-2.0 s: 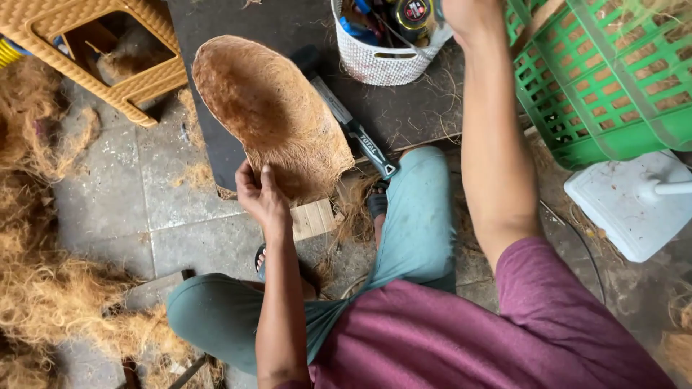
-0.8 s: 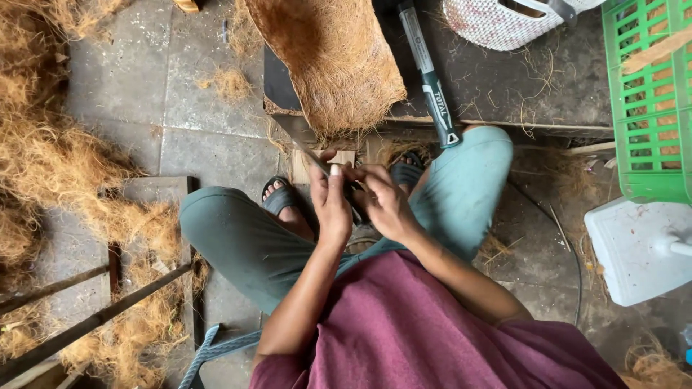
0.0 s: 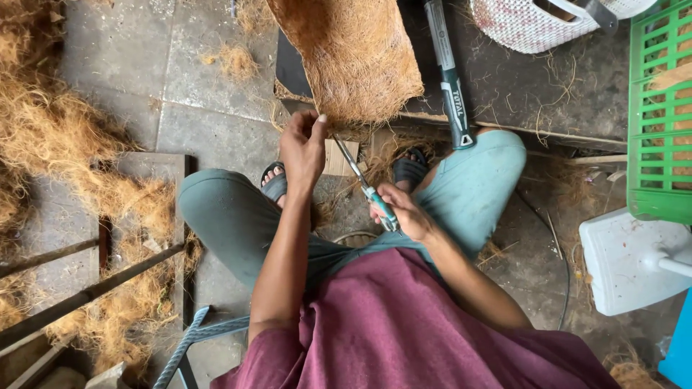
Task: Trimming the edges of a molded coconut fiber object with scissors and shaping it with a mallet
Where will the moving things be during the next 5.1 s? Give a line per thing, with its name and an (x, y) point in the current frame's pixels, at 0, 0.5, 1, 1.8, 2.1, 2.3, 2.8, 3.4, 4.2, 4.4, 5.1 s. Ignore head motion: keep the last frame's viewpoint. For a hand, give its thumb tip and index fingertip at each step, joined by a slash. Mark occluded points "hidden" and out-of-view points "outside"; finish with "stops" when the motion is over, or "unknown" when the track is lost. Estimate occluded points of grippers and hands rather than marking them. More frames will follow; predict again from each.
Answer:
molded coconut fiber shell: (346, 41) (350, 48) (332, 46) (345, 50) (342, 45) (342, 43) (335, 41) (334, 39) (324, 38) (326, 37) (316, 36)
teal-handled scissors: (365, 186) (351, 168) (342, 163) (338, 159) (337, 160) (337, 156) (333, 154) (329, 147) (328, 146) (324, 138) (325, 136)
left hand: (324, 119)/(322, 120) (315, 116)/(318, 122) (312, 120)/(312, 126) (310, 113)/(313, 120) (311, 113)/(312, 122) (313, 117)/(313, 124) (306, 106)/(311, 113) (307, 110)/(312, 120) (293, 115)/(295, 122) stops
right hand: (375, 206)/(376, 198) (357, 188)/(357, 185) (346, 185)/(346, 181) (342, 180)/(343, 176) (340, 180)/(340, 176) (340, 175)/(340, 172) (339, 176)/(339, 172) (333, 172)/(333, 166) (337, 170)/(336, 166) (333, 163)/(333, 158) (331, 161)/(334, 154)

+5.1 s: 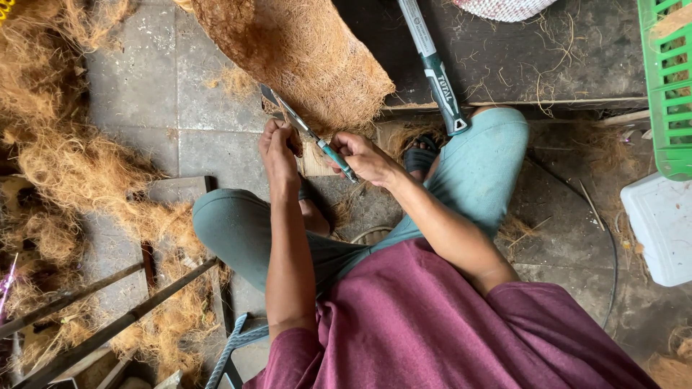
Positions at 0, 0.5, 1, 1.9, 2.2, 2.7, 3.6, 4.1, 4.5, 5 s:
molded coconut fiber shell: (290, 45) (295, 47) (296, 45) (304, 47) (303, 42) (259, 50) (243, 40) (276, 50) (236, 55) (252, 79)
teal-handled scissors: (317, 140) (333, 161) (424, 60) (387, 65) (384, 65) (381, 70) (428, 68) (454, 67) (490, 56) (490, 56)
left hand: (286, 127)/(289, 133) (264, 140)/(269, 146) (306, 121)/(288, 108) (280, 107)/(316, 89) (285, 98)/(319, 85) (298, 109)/(295, 95) (255, 79)/(254, 57) (264, 97)/(283, 70) (278, 104)/(273, 74) (123, 133)/(169, 58)
right hand: (326, 164)/(329, 156) (350, 183)/(349, 175) (410, 98)/(419, 88) (381, 86)/(386, 86) (378, 95)/(386, 92) (378, 99)/(382, 96) (436, 94)/(444, 81) (465, 96)/(473, 85) (402, 105)/(425, 70) (354, 71)/(356, 43)

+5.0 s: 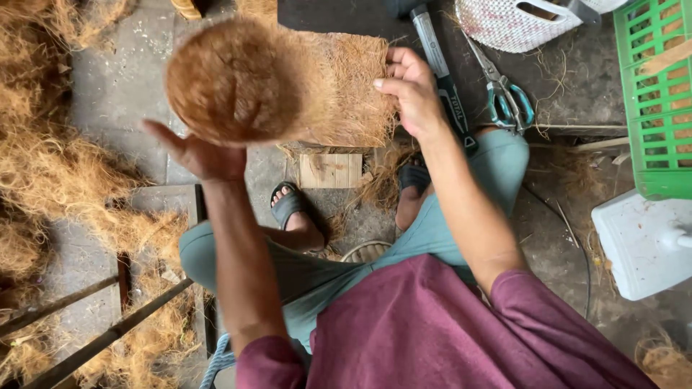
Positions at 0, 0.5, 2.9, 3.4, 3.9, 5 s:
molded coconut fiber shell: (276, 84) (230, 79) (229, 72) (218, 70) (225, 70) (227, 77)
rubber mallet: (439, 67) (427, 48) (281, 30) (306, 28) (315, 32) (332, 40)
left hand: (147, 128)/(197, 57) (117, 82)/(157, 60) (127, 57)/(169, 49) (131, 56)/(159, 48) (120, 55)/(171, 50) (149, 81)/(157, 51)
right hand: (376, 83)/(380, 57) (409, 92)/(433, 43) (286, 19)/(290, 8) (293, 55)/(291, 42) (293, 65)/(296, 45) (281, 70)/(281, 52)

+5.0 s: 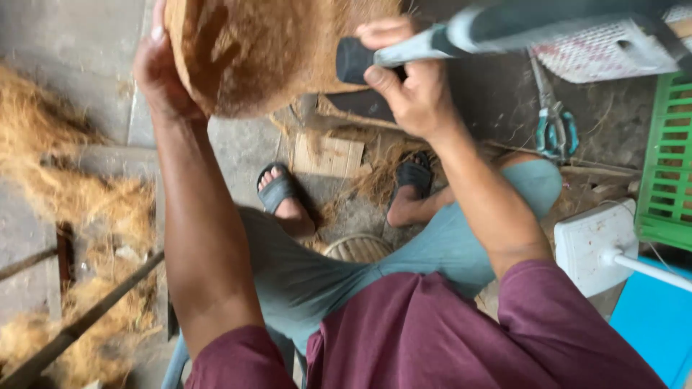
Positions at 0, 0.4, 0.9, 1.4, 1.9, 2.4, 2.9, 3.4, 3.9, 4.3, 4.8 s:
molded coconut fiber shell: (270, 45) (273, 39) (273, 31) (261, 21) (270, 25) (277, 24) (275, 40) (272, 26) (272, 32) (279, 27) (272, 14)
rubber mallet: (443, 41) (450, 41) (407, 14) (377, 12) (416, 20) (414, 15) (447, 11) (374, 0) outside (463, 10) outside
left hand: (168, 35)/outside (161, 35)/outside (165, 14)/outside (130, 1)/outside outside (154, 34)/outside (157, 13)/outside (158, 4)/outside (159, 9)/outside (159, 9)/outside (172, 50)/outside
right hand: (368, 65)/(364, 36) (367, 71)/(360, 43) (380, 40)/(374, 15) (354, 58)/(352, 37) (375, 53)/(373, 33) (385, 43)/(381, 30) (412, 29)/(410, 11) (353, 29)/(353, 4) (372, 17)/outside (390, 42)/(395, 19) (491, 6)/outside

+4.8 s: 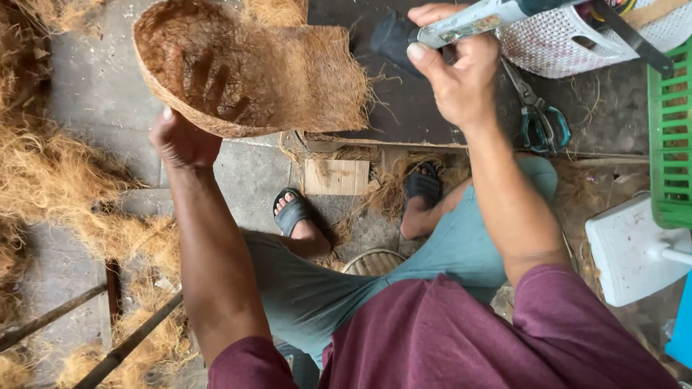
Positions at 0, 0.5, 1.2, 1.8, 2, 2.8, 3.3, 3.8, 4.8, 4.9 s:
molded coconut fiber shell: (249, 73) (254, 89) (237, 94) (241, 97) (240, 90) (237, 91) (259, 90) (260, 87) (268, 95) (270, 94)
rubber mallet: (470, 22) (465, 117) (357, 147) (376, 138) (386, 138) (365, 144) (360, 130) (376, 131) (392, 123) (395, 126)
left hand: (171, 114)/(182, 61) (127, 97)/(197, 65) (127, 94)/(185, 72) (132, 110)/(179, 76) (127, 109)/(172, 71) (130, 106)/(166, 67) (185, 113)/(187, 49) (198, 108)/(193, 44) (184, 109)/(195, 58) (172, 105)/(196, 67)
right hand: (414, 41)/(417, 20) (460, 122)/(444, 98) (387, 172)/(374, 139) (399, 164)/(386, 132) (409, 169)/(408, 131) (393, 173)/(383, 134) (388, 164)/(383, 128) (403, 163)/(401, 127) (414, 159)/(413, 124) (414, 160)/(414, 127)

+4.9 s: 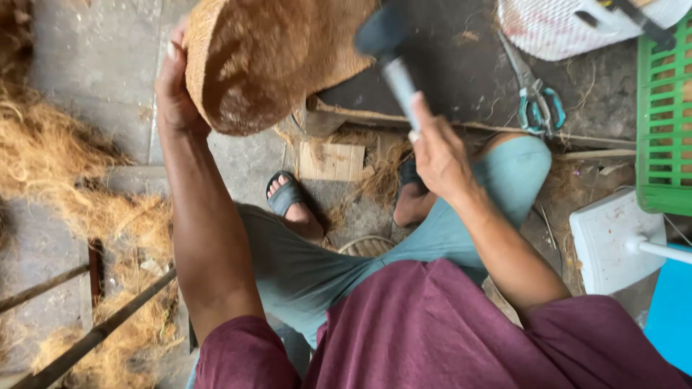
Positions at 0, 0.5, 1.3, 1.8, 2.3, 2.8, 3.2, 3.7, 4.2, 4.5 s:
molded coconut fiber shell: (276, 54) (263, 52) (244, 15) (302, 77) (249, 47) (266, 38) (266, 42) (270, 48) stops
rubber mallet: (404, 89) (409, 86) (446, 70) (456, 112) (456, 112) (451, 70) (449, 68) (385, 95) (371, 85) (374, 98)
left hand: (175, 55)/(200, 21) (143, 36)/(205, 29) (141, 45)/(182, 6) (136, 56)/(195, 13) (148, 41)/(201, 3) (186, 25)/outside (183, 24)/outside (188, 30)/outside (185, 36)/(222, 1) (192, 39)/(229, 7)
right hand: (417, 134)/(419, 98) (415, 125)/(425, 82) (436, 104)/(454, 66) (419, 32)/outside (311, 77)/(307, 72) (432, 102)/(459, 68) (426, 120)/(464, 73) (406, 132)/(408, 96) (397, 131)/(391, 96) (402, 140)/(393, 107)

